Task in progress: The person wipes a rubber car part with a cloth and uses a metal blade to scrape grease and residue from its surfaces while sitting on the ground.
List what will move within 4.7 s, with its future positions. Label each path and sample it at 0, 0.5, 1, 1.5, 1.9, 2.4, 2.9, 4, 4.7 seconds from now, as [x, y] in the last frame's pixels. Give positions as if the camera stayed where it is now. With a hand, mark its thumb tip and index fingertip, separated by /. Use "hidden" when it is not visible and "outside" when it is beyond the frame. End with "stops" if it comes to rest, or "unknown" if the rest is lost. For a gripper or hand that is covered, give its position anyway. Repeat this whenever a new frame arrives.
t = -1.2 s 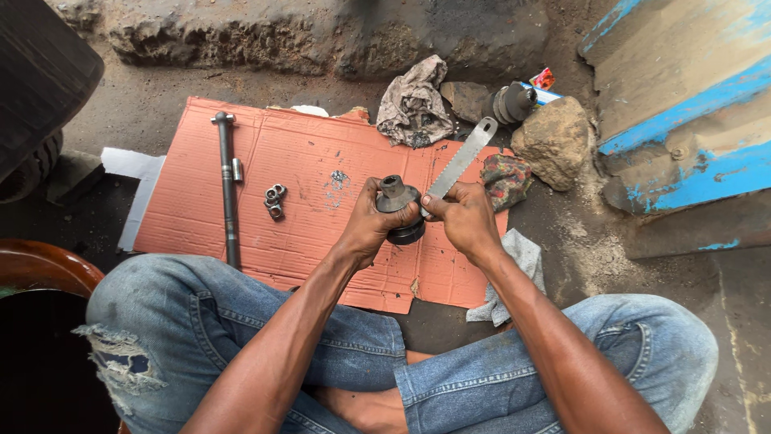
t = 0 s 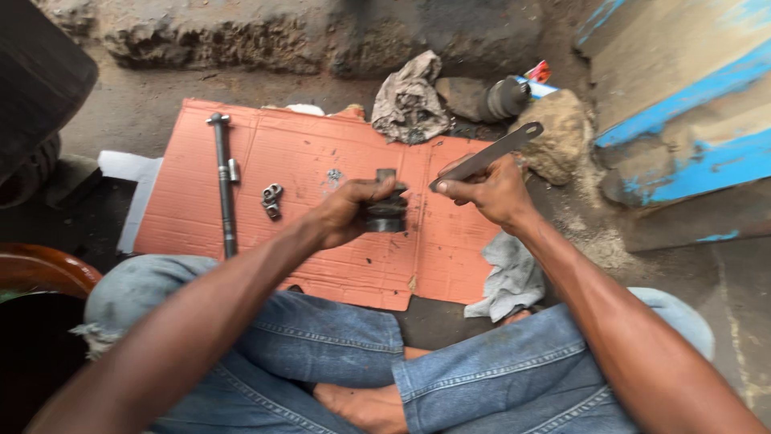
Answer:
dark rubber car part: [385, 204] [377, 196] [374, 202] [384, 206] [385, 204] [375, 191] [385, 192] [388, 195] [370, 193]
flat metal blade: [485, 157] [449, 204] [433, 217] [426, 218] [425, 218] [434, 206] [442, 205] [436, 217] [470, 200]
left hand: [393, 179]/[405, 189] [389, 185]/[398, 171] [393, 198]/[398, 185] [407, 198]/[403, 198] [406, 187]/[402, 196] [397, 174]/[392, 181] [410, 191]/[403, 164] [397, 214]/[384, 156] [395, 204]/[369, 164]
right hand: [439, 185]/[440, 176] [459, 183]/[436, 175] [417, 231]/[416, 208] [412, 231]/[415, 216] [409, 225]/[413, 216] [416, 212]/[419, 204] [430, 217]/[437, 215] [418, 225]/[420, 216] [484, 263]/[512, 235]

